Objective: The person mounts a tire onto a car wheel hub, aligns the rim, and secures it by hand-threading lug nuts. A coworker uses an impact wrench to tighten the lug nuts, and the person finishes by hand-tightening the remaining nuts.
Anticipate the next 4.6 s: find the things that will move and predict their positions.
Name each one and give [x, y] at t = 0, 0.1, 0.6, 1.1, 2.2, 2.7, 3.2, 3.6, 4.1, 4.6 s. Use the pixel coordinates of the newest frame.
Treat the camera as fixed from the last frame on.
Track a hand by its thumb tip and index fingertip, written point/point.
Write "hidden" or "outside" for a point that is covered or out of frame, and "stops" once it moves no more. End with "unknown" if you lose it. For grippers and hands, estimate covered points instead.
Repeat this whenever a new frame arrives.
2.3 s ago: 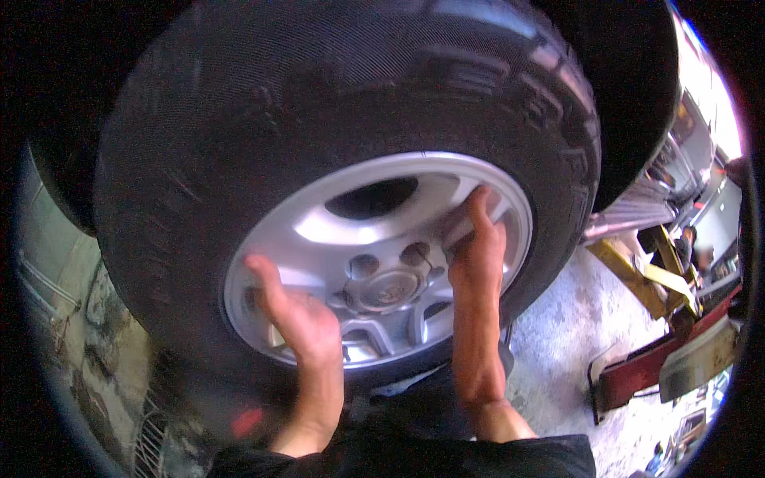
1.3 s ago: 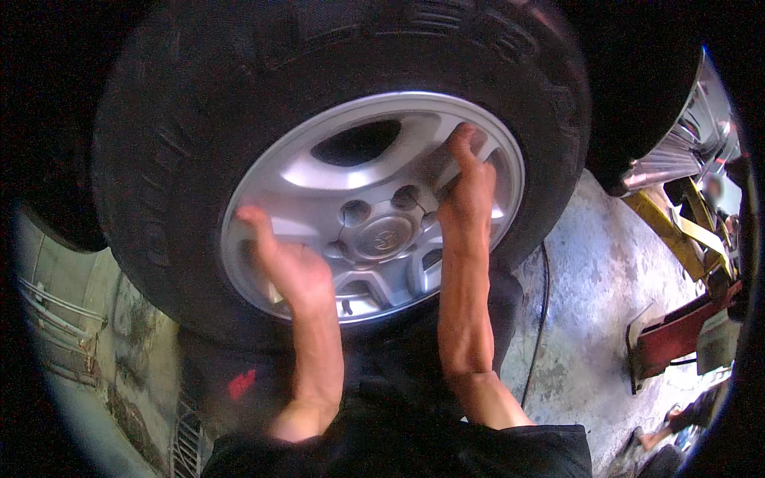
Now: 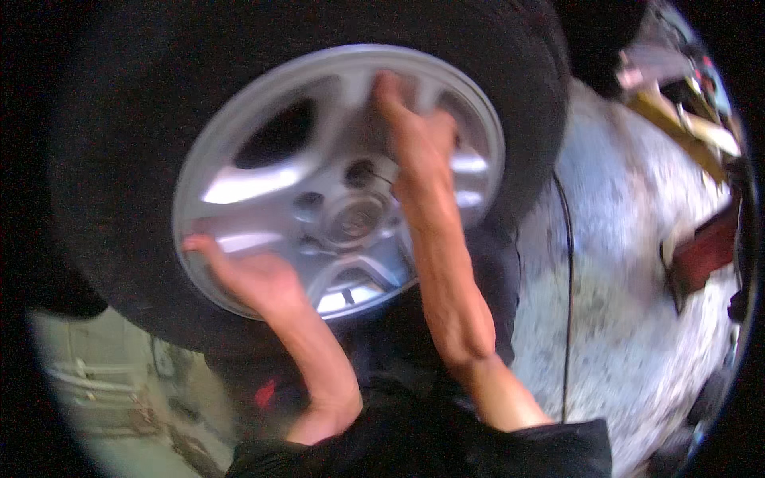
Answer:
car wheel with black tire and silver rim: [355, 221] [352, 223] [340, 220] [354, 209] [353, 197] [361, 222] stops
left hand: [183, 242]/[200, 205] [195, 249]/[211, 220] [226, 265]/[251, 240] [198, 271]/[219, 229] [178, 247]/[195, 196] [194, 247]/[200, 189] [188, 238]/[200, 185] [198, 220]/[199, 175] [196, 218]/[201, 174] [191, 210]/[207, 162]
right hand: [374, 81]/[379, 91] [389, 85]/[388, 96] [432, 92]/[434, 113] [395, 113]/[404, 121] [343, 97]/[356, 105] [383, 103]/[379, 116] [395, 87]/[397, 104] [411, 97]/[404, 107] [402, 98]/[395, 112] [414, 105]/[393, 123]

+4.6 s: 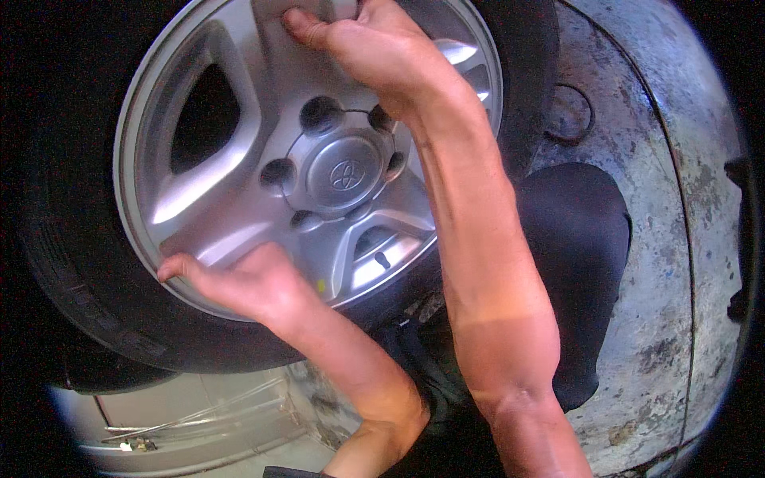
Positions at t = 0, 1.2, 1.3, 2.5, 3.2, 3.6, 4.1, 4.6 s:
car wheel with black tire and silver rim: [342, 173] [349, 179] [345, 178] [350, 191] [349, 191] [350, 194] [354, 195] [357, 198]
left hand: [149, 271]/[168, 212] [162, 244]/[176, 195] [161, 243]/[177, 194] [157, 279]/[167, 205] [165, 287]/[176, 207] [170, 292]/[180, 211] [276, 222]/[241, 224] [301, 218]/[269, 236]
right hand: [281, 14]/[309, 47] [323, 41]/[336, 30] [322, 38]/[334, 28] [297, 57]/[313, 40] [309, 66]/[315, 50] [304, 73]/[316, 51] [325, 83]/[334, 73] [348, 91]/[352, 74]

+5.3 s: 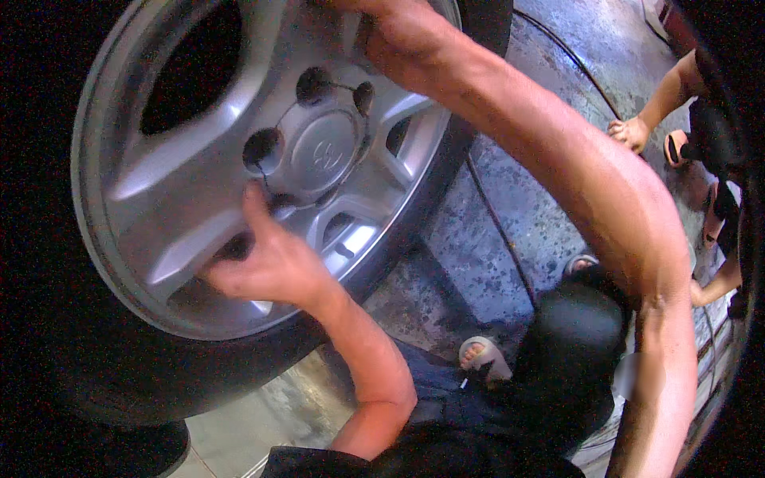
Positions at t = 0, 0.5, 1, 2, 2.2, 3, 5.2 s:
car wheel with black tire and silver rim: [323, 153] [319, 149] [304, 141] [304, 132] [309, 140] [299, 140] hidden
left hand: [248, 179]/[208, 225] [236, 170]/[182, 209] [229, 167]/[169, 209] [229, 154]/[172, 198] [235, 157]/[176, 203] [224, 167]/[178, 200] unknown
right hand: outside/[291, 0] outside [301, 2]/[319, 0] outside/[333, 2] [305, 3]/[336, 3] [293, 0]/[321, 11] [601, 167]/[604, 156]

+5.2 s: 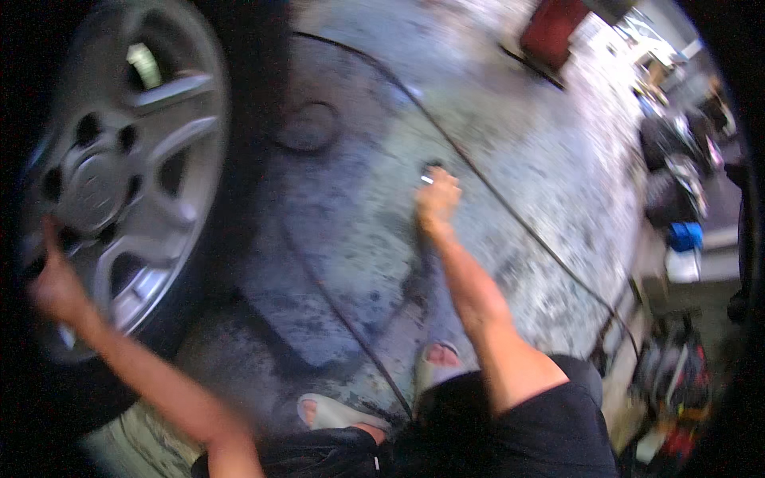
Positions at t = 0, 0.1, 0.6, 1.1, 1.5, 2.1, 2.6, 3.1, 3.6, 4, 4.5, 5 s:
car wheel with black tire and silver rim: hidden [102, 190] [104, 185] [105, 177] [105, 181] [108, 188] [119, 187] [106, 191] [105, 188] [102, 192] [98, 189] [89, 193]
chrome lug nut: [427, 179] [428, 181] [346, 171] [127, 234] [113, 230] [124, 229] [140, 226] hidden hidden hidden hidden hidden
right hand: [428, 188]/[431, 176] [433, 186]/[434, 178] [342, 172]/[351, 167] [133, 245]/[133, 225] [121, 238]/[123, 222] [124, 237]/[128, 229] [140, 230]/[145, 224] [141, 224]/[147, 224] [144, 198]/[153, 199] [186, 157]/[195, 154] [132, 225]/[140, 208] [115, 234]/[137, 220]

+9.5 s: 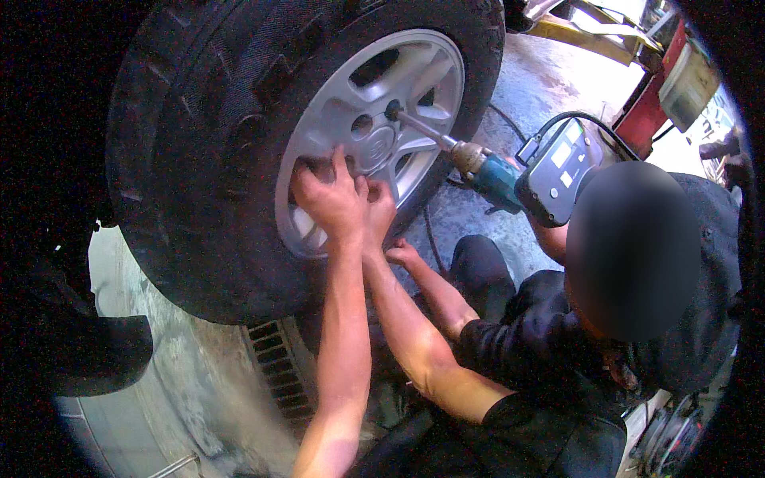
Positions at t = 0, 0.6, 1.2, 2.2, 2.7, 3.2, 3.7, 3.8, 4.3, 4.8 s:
left hand: [345, 144]/[314, 155] [344, 142]/[315, 152] [341, 143]/[318, 153] [344, 144]/[320, 149] [275, 311]/[242, 314] [248, 301]/[214, 312] [250, 298]/[214, 311] [250, 299]/[214, 310] [248, 298]/[214, 309] [253, 318]/[223, 320]
right hand: [358, 180]/[363, 182] [359, 175]/[363, 181] [364, 176]/[366, 176] [360, 178]/[370, 180] [359, 179]/[372, 174] [356, 184]/[375, 167] [362, 185]/[376, 175] [362, 184]/[376, 176] [360, 177]/[370, 174] [358, 181]/[368, 178]

